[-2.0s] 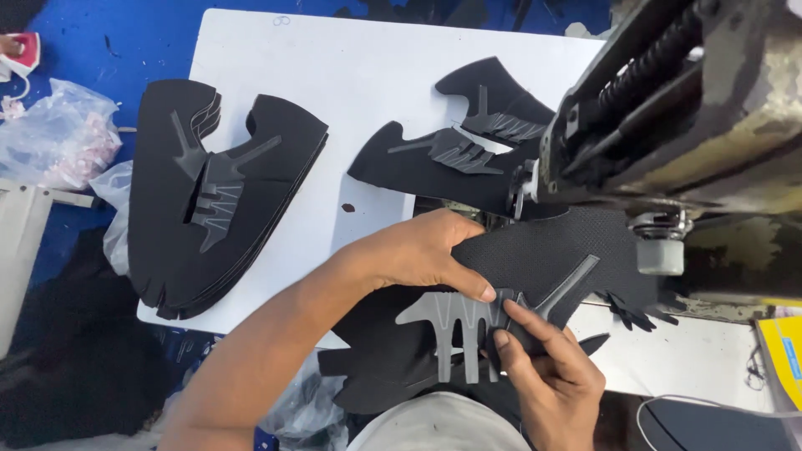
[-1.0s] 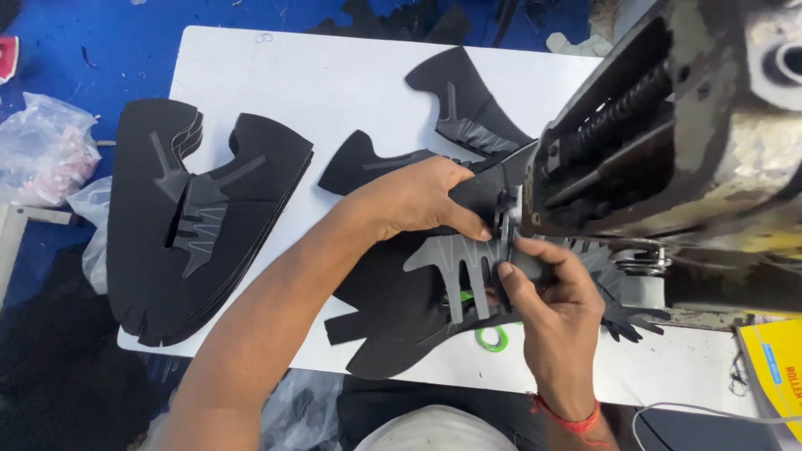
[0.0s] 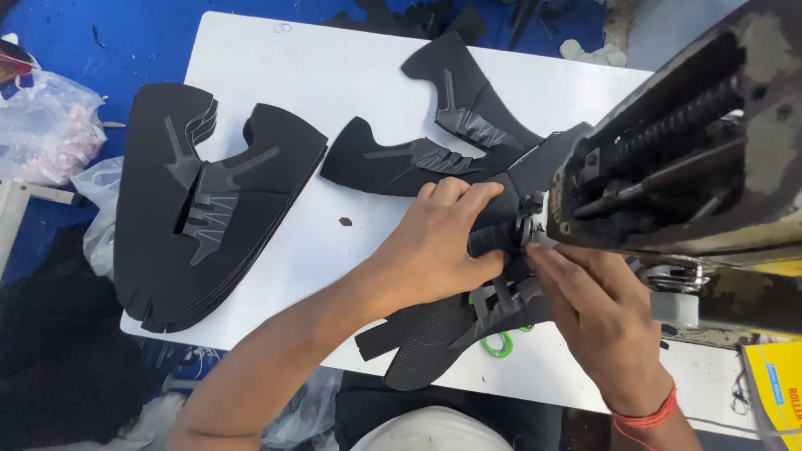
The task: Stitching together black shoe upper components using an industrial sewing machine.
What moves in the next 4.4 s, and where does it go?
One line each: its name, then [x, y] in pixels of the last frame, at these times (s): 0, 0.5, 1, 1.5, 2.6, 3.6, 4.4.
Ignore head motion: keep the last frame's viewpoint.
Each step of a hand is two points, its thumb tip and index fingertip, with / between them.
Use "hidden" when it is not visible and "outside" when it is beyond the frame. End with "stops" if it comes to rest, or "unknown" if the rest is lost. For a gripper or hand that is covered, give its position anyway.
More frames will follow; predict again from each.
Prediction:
black shoe upper with grey overlay: [495, 244] [490, 248] [489, 248] [490, 246] [497, 246] [501, 220] [481, 220]
left hand: [498, 265]/[495, 186] [501, 270]/[491, 190] [494, 267]/[491, 192] [511, 268]/[489, 193] [506, 273]/[493, 190] [504, 248]/[513, 154] [496, 250]/[484, 221]
right hand: [535, 268]/[535, 242] [533, 298]/[520, 262] [531, 277]/[527, 264] [530, 279]/[521, 266] [532, 285]/[540, 259] [541, 262]/[544, 245] [616, 290]/[613, 263]

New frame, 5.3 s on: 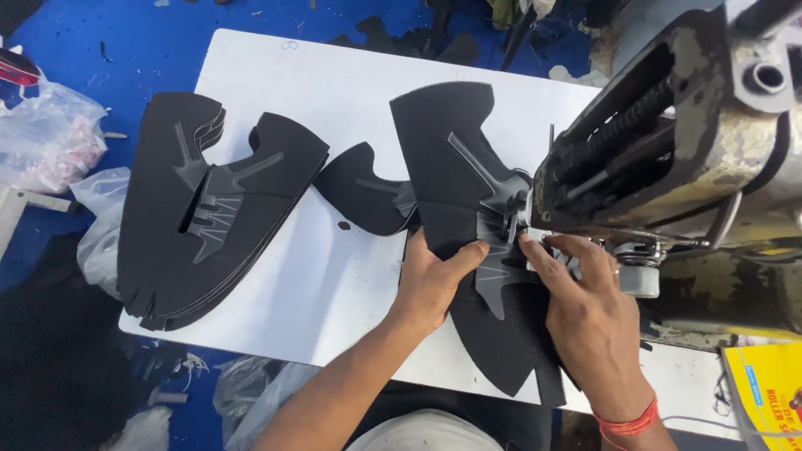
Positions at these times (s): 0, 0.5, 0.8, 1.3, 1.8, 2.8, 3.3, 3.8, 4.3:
black shoe upper with grey overlay: [470, 225] [477, 224] [480, 234] [479, 256] [479, 256] [479, 256] [479, 256] [521, 271] [501, 269]
black shoe upper with grey overlay: [378, 194] [378, 194] [378, 194] [365, 205] [352, 254] [351, 255] [368, 163] [415, 157] [415, 157]
green scissors: hidden hidden hidden [464, 334] [471, 329] [448, 311] [450, 308] [481, 349] [481, 349]
left hand: [483, 249]/[478, 234] [489, 242]/[482, 234] [467, 255]/[458, 258] [414, 243]/[408, 222] [407, 264]/[397, 266] [402, 266]/[398, 251] [349, 154]/[328, 103] [496, 251]/[486, 191] [495, 257]/[470, 197]
right hand: [557, 274]/[524, 238] [554, 273]/[528, 235] [509, 375]/[502, 366] [492, 366]/[497, 344] [453, 388]/[496, 367] [436, 346]/[490, 334] [497, 368]/[505, 341] [542, 425]/[540, 416] [587, 267]/[528, 235]

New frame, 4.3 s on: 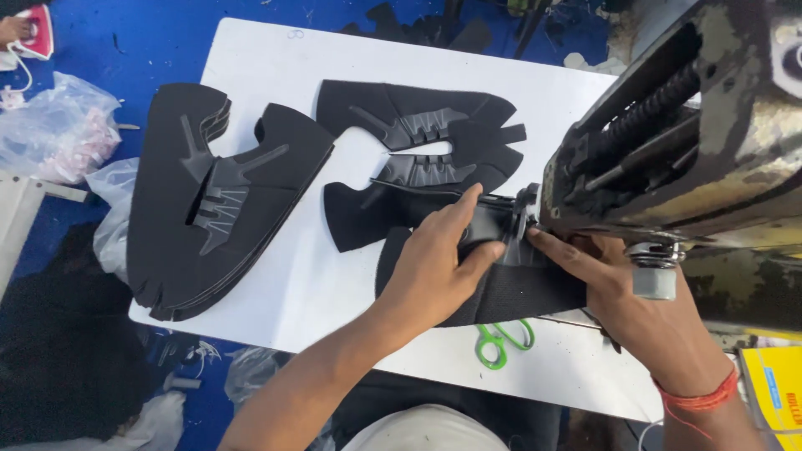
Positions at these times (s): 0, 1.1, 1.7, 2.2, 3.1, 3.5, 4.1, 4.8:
black shoe upper with grey overlay: [508, 263] [506, 254] [504, 251] [489, 250] [494, 241] stops
left hand: [501, 251]/[476, 188] [523, 199]/[534, 184] [552, 179]/[571, 151] [491, 213]/[488, 152] [505, 257]/[495, 188] [497, 260]/[493, 195] stops
right hand: [598, 263]/[536, 228] [564, 288]/[541, 251] [563, 296]/[542, 251] [563, 273]/[556, 260] [522, 276]/[533, 246] [524, 280]/[523, 251] [532, 288]/[522, 258] [527, 285]/[517, 254]

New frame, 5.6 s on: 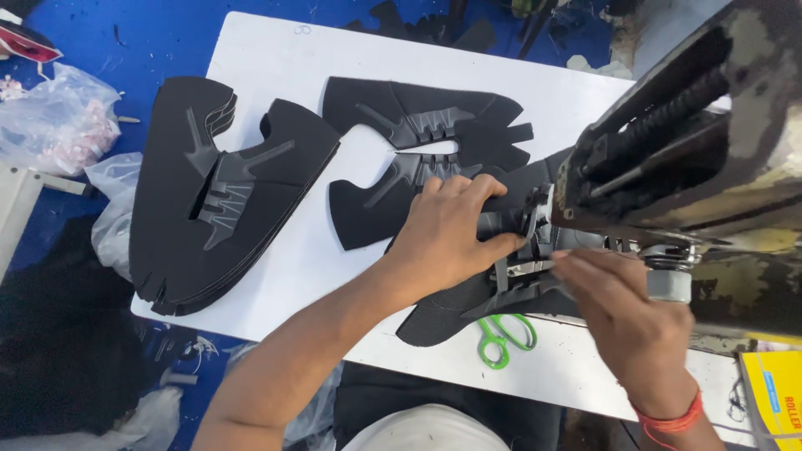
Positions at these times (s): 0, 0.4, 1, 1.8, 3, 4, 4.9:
black shoe upper with grey overlay: [511, 244] [509, 235] [521, 231] [515, 222] [496, 225] [499, 220] [508, 217]
left hand: [515, 249]/[496, 194] [521, 255]/[494, 190] [525, 243]/[504, 167] [517, 245]/[519, 157] [512, 265]/[504, 252] [505, 252]/[507, 236] [503, 230]/[481, 212]
right hand: [564, 279]/[558, 257] [560, 273]/[545, 246] [584, 263]/[558, 240] [576, 264]/[556, 232] [627, 278]/[641, 252] [585, 269]/[551, 225] [590, 329]/[610, 290]

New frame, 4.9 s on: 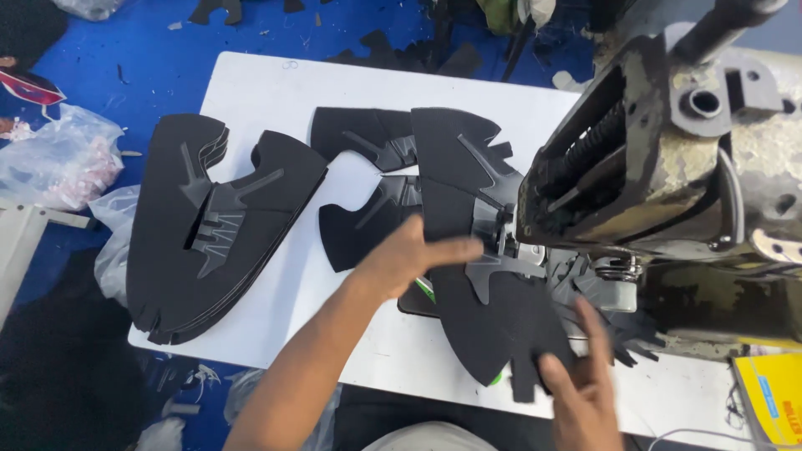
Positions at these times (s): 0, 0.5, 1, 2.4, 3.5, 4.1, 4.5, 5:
black shoe upper with grey overlay: [476, 238] [466, 262] [474, 236] [501, 245] [481, 269] [479, 268] [484, 261] [479, 266]
left hand: [469, 252]/[451, 235] [498, 285]/[503, 282] [483, 265]/[480, 250] [487, 274]/[461, 197] [481, 267]/[486, 215] [457, 240]/[484, 217] [486, 265]/[484, 223] [486, 266]/[480, 218]
right hand: [558, 344]/[578, 304] [663, 250]/[658, 237] [623, 300]/[636, 282] [529, 364]/[529, 349] [508, 301]/[500, 266] [508, 290]/[500, 265] [511, 295]/[495, 269] [523, 300]/[500, 270]

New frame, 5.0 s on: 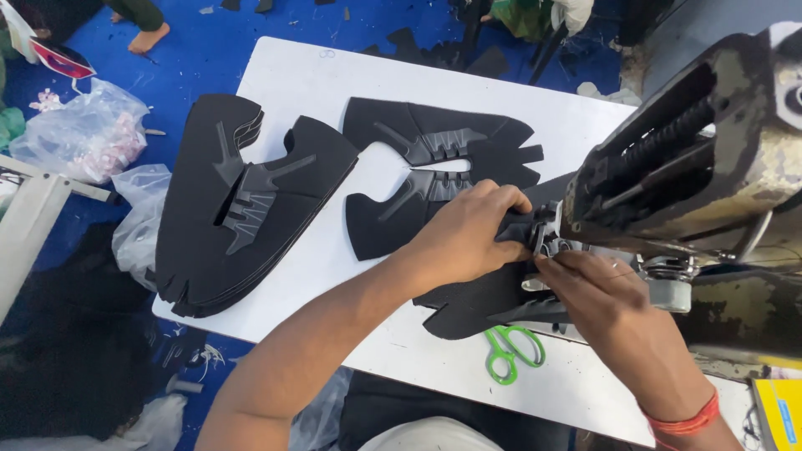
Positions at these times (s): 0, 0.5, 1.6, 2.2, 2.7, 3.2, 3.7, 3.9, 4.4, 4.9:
black shoe upper with grey overlay: [516, 257] [518, 253] [521, 253] [522, 255] [525, 244] [524, 234] [509, 244] [517, 241] [537, 241] [530, 216]
left hand: [525, 257]/[522, 208] [525, 255]/[525, 208] [529, 259]/[527, 206] [530, 261]/[519, 205] [529, 252]/[535, 193] [530, 256]/[551, 190] [433, 250]/[433, 206] [497, 152]/[506, 115] [537, 226]/[530, 200] [534, 237]/[520, 197]
right hand: [563, 294]/[542, 261] [550, 284]/[542, 259] [565, 293]/[543, 259] [566, 276]/[565, 245] [568, 269]/[573, 240] [570, 264]/[571, 238] [571, 268]/[578, 247] [562, 301]/[569, 293] [595, 299]/[595, 296] [600, 280]/[571, 242]

